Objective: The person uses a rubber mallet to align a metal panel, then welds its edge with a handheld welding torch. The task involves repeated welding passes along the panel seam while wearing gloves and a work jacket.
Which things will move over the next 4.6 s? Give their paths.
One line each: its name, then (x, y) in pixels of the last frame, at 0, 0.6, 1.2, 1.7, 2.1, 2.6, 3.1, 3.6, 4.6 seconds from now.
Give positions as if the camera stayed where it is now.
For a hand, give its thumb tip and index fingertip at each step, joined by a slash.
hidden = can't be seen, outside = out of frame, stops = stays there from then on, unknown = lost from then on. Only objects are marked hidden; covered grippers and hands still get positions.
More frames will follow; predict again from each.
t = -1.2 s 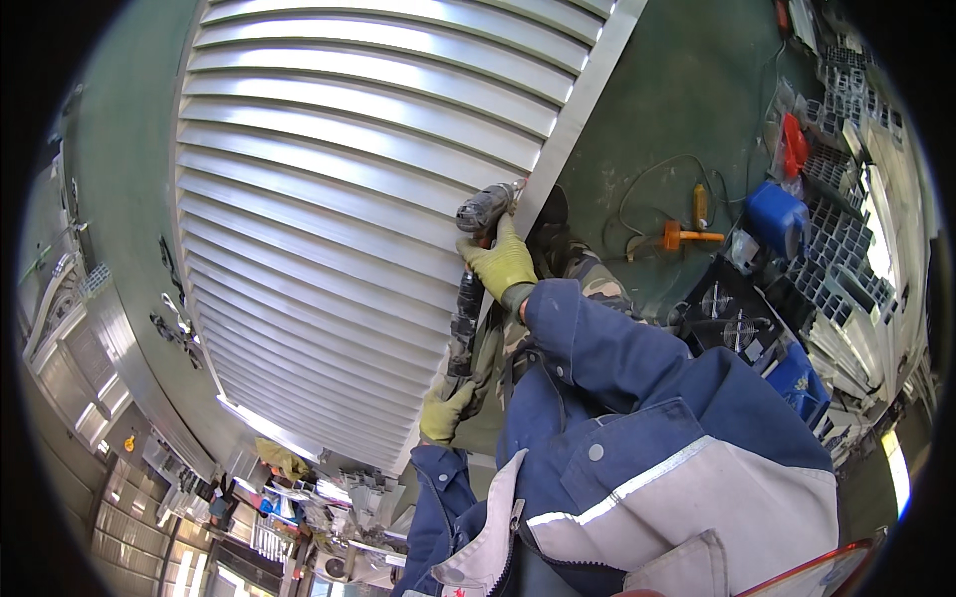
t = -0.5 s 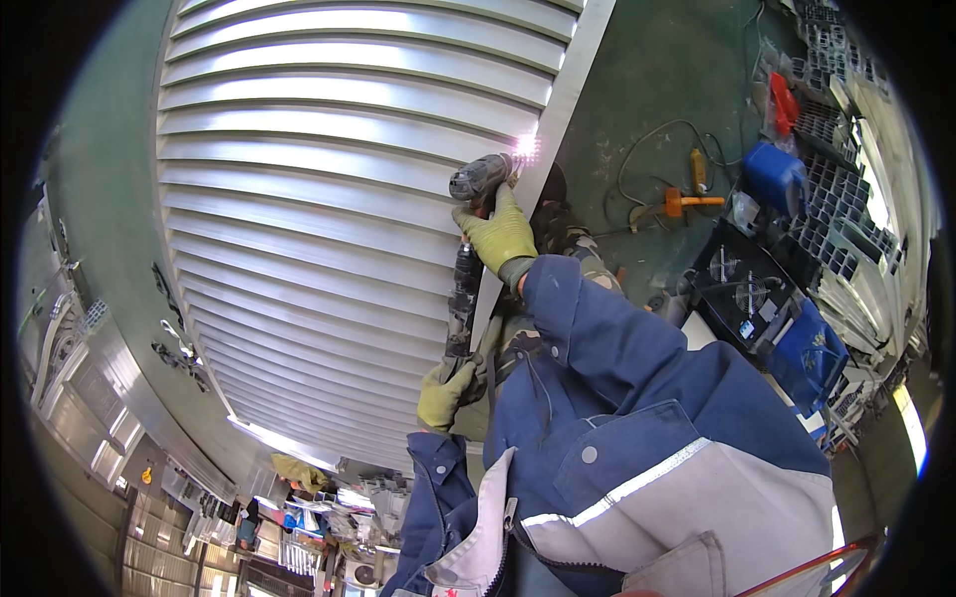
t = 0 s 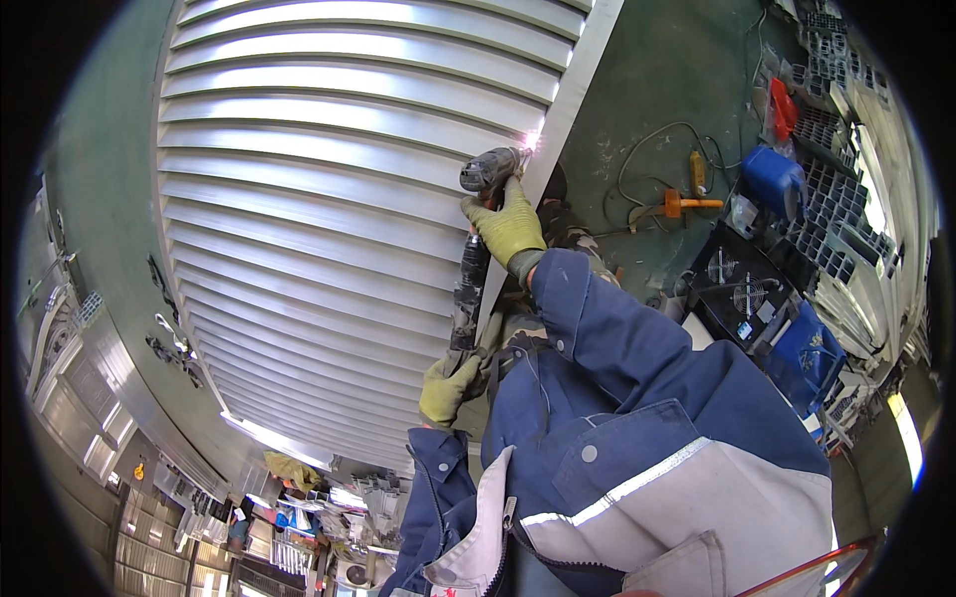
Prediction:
handheld welding torch: (484, 201) (482, 209) (479, 220) (474, 230) (470, 241) (470, 240) (469, 240) (468, 245) (465, 258)
left hand: (476, 361)/(478, 357) (475, 366)/(478, 361) (472, 375)/(476, 367) (468, 385)/(472, 375) (466, 387)/(470, 379) (466, 385)/(469, 377) (466, 385)/(469, 378) (464, 388)/(469, 382) (460, 400)/(463, 392)
right hand: (464, 203)/(487, 188) (462, 211)/(485, 197) (459, 224)/(483, 213) (449, 239)/(478, 216) (448, 246)/(474, 228) (449, 243)/(477, 228) (448, 243)/(477, 224) (448, 249)/(473, 231) (443, 266)/(470, 245)

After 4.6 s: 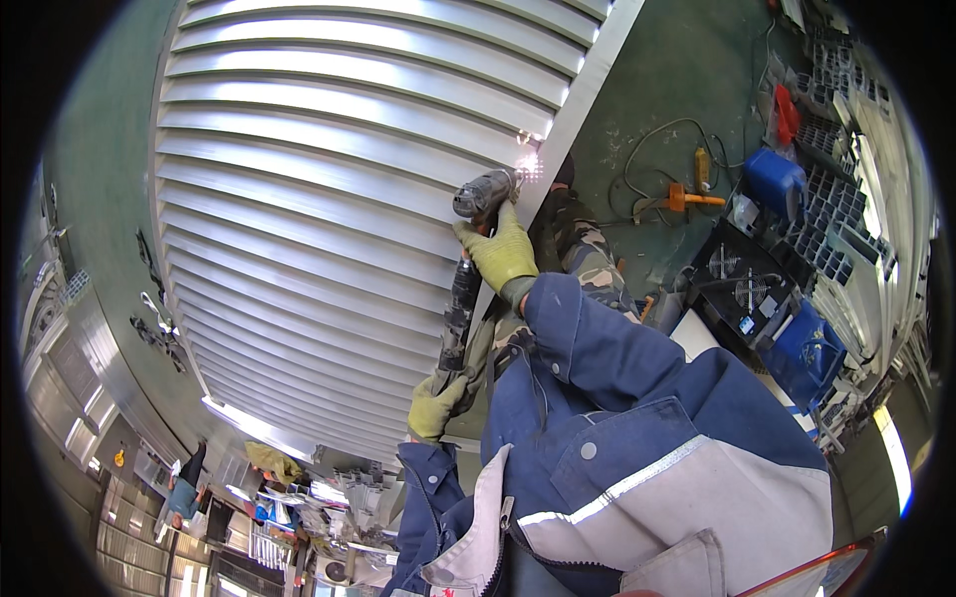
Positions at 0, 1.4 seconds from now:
handheld welding torch: (478, 224) (469, 243)
right hand: (457, 228)/(484, 211) (448, 246)/(476, 232)

